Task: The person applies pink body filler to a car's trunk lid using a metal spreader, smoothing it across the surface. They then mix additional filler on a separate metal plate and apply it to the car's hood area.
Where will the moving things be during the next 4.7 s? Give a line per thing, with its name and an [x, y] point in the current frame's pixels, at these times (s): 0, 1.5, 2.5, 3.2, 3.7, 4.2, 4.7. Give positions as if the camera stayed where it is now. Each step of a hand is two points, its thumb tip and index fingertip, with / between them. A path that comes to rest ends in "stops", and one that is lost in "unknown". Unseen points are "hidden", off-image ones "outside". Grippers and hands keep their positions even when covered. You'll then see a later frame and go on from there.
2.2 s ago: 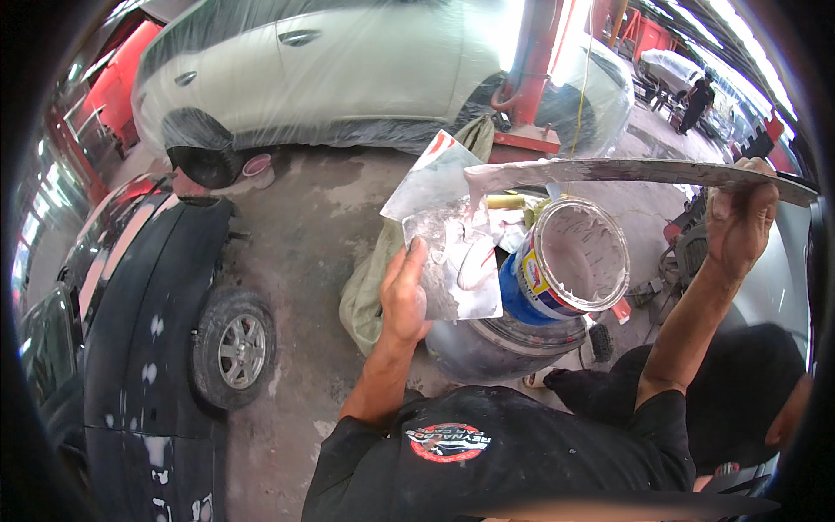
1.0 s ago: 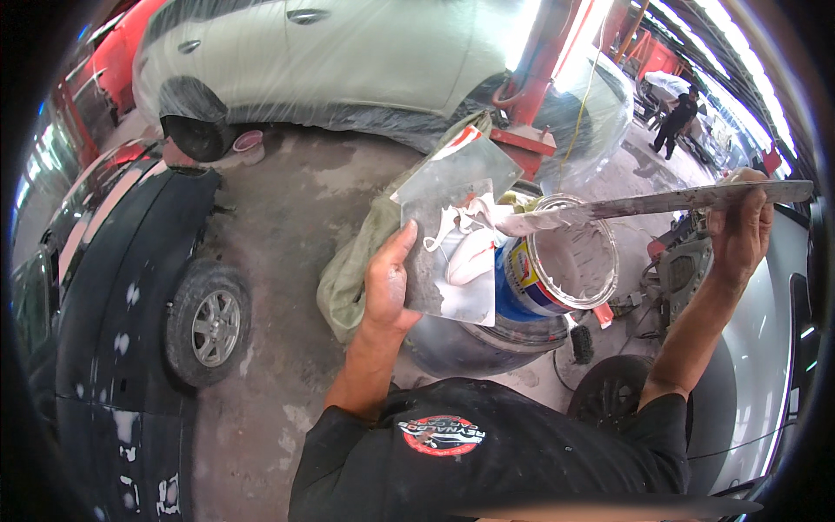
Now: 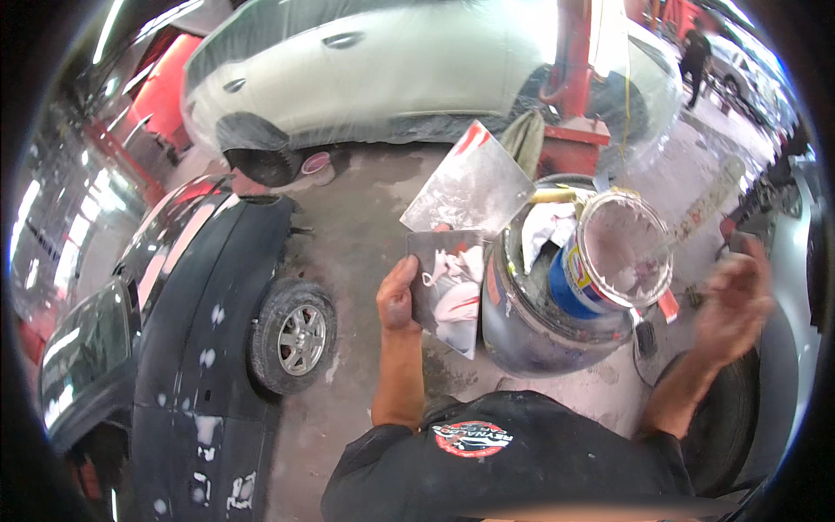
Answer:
metal spreader plate: [446, 290] [326, 378] [317, 385] [308, 382] [339, 351] [310, 368] [306, 360]
metal mixing plate with red stains: [470, 187] [255, 341] [311, 370] [312, 373] [298, 374] [235, 359] [287, 367]
left hand: [405, 264]/[438, 232] [244, 347]/[244, 330] [298, 366]/[307, 355] [295, 367]/[302, 356] [283, 367]/[295, 356] [237, 366]/[230, 352] [272, 363]/[275, 352]
right hand: [750, 286]/[730, 224] [353, 396]/[321, 384] [340, 397]/[302, 380] [337, 389]/[299, 372] [360, 370]/[329, 348] [333, 380]/[299, 370] [332, 377]/[297, 366]

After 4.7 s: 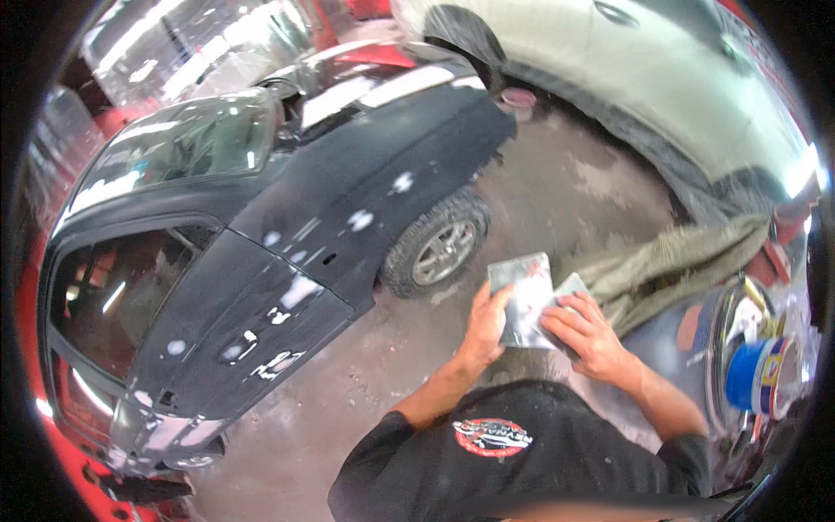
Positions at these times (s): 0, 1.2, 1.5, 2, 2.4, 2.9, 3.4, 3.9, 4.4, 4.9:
metal spreader plate: [568, 311] [538, 342] [553, 223] [545, 139] [561, 83] [493, 41] [459, 35] [442, 36] [438, 49] [450, 60]
metal mixing plate with red stains: [522, 300] [501, 299] [498, 247] [509, 148] [513, 83] [472, 26] [447, 47] [449, 66] [447, 72] [438, 62]
left hand: [510, 288]/[512, 275] [479, 280]/[483, 269] [479, 237]/[477, 229] [500, 141]/[497, 138] [503, 76]/[504, 74] [475, 30]/[463, 25] [439, 48]/[431, 52] [444, 66]/[433, 69] [442, 72]/[431, 75] [435, 61]/[423, 65]
right hand: [581, 343]/[559, 313] [551, 364]/[542, 333] [572, 265]/[550, 229] [567, 161]/[537, 137] [573, 99]/[556, 83] [511, 55]/[494, 48] [473, 43]/[468, 32] [460, 39]/[451, 43] [455, 57]/[448, 55] [465, 63]/[457, 62]

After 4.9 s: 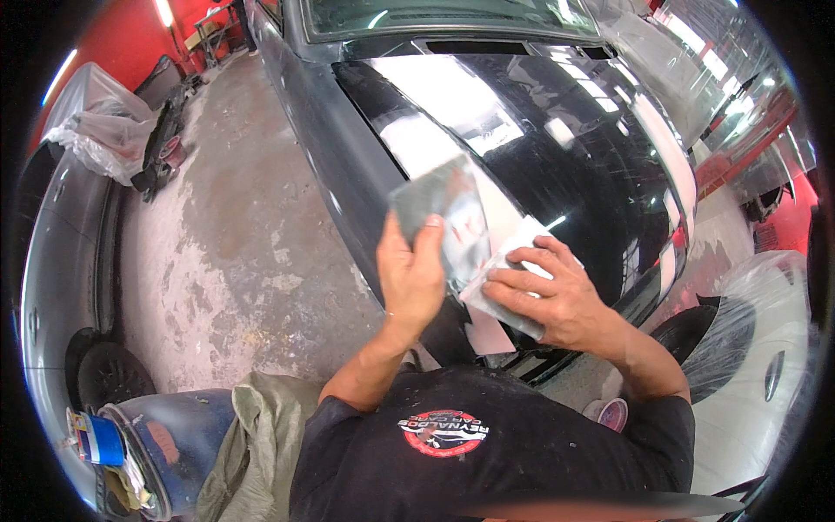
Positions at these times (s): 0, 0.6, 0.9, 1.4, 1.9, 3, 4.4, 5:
metal spreader plate: [517, 278] [555, 213] [533, 247] [561, 245] [566, 211] [494, 251] [535, 308] [569, 391]
metal mixing plate with red stains: [441, 224] [460, 250] [463, 252] [443, 257] [458, 255] [463, 224] [480, 270] [587, 361]
left hand: [423, 211]/[420, 188] [439, 235]/[445, 214] [453, 240]/[459, 219] [411, 238]/[423, 219] [434, 245]/[442, 225] [442, 239]/[458, 209] [464, 253]/[474, 238] [574, 369]/[585, 345]
right hand: [523, 315]/[497, 289] [570, 263]/[547, 224] [555, 284]/[507, 261] [552, 275]/[535, 254] [577, 243]/[572, 199] [502, 285]/[484, 251] [543, 339]/[508, 317] [543, 413]/[568, 390]

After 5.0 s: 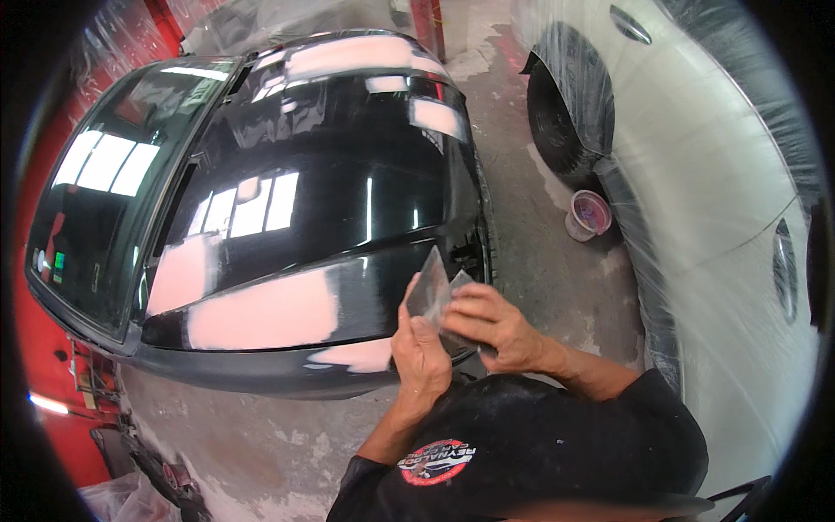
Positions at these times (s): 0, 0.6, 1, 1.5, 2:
metal spreader plate: [459, 313] [550, 323] [559, 327] [569, 332] [578, 332]
metal mixing plate with red stains: [428, 290] [510, 320] [518, 332] [509, 343] [519, 342]
left hand: [420, 313]/[416, 280] [496, 312]/[496, 300] [507, 319]/[502, 307] [488, 335]/[490, 321] [511, 335]/[507, 323]
right hand: [472, 345]/[450, 321] [553, 361]/[546, 353] [595, 357]/[560, 354] [564, 367]/[548, 351] [592, 361]/[556, 355]

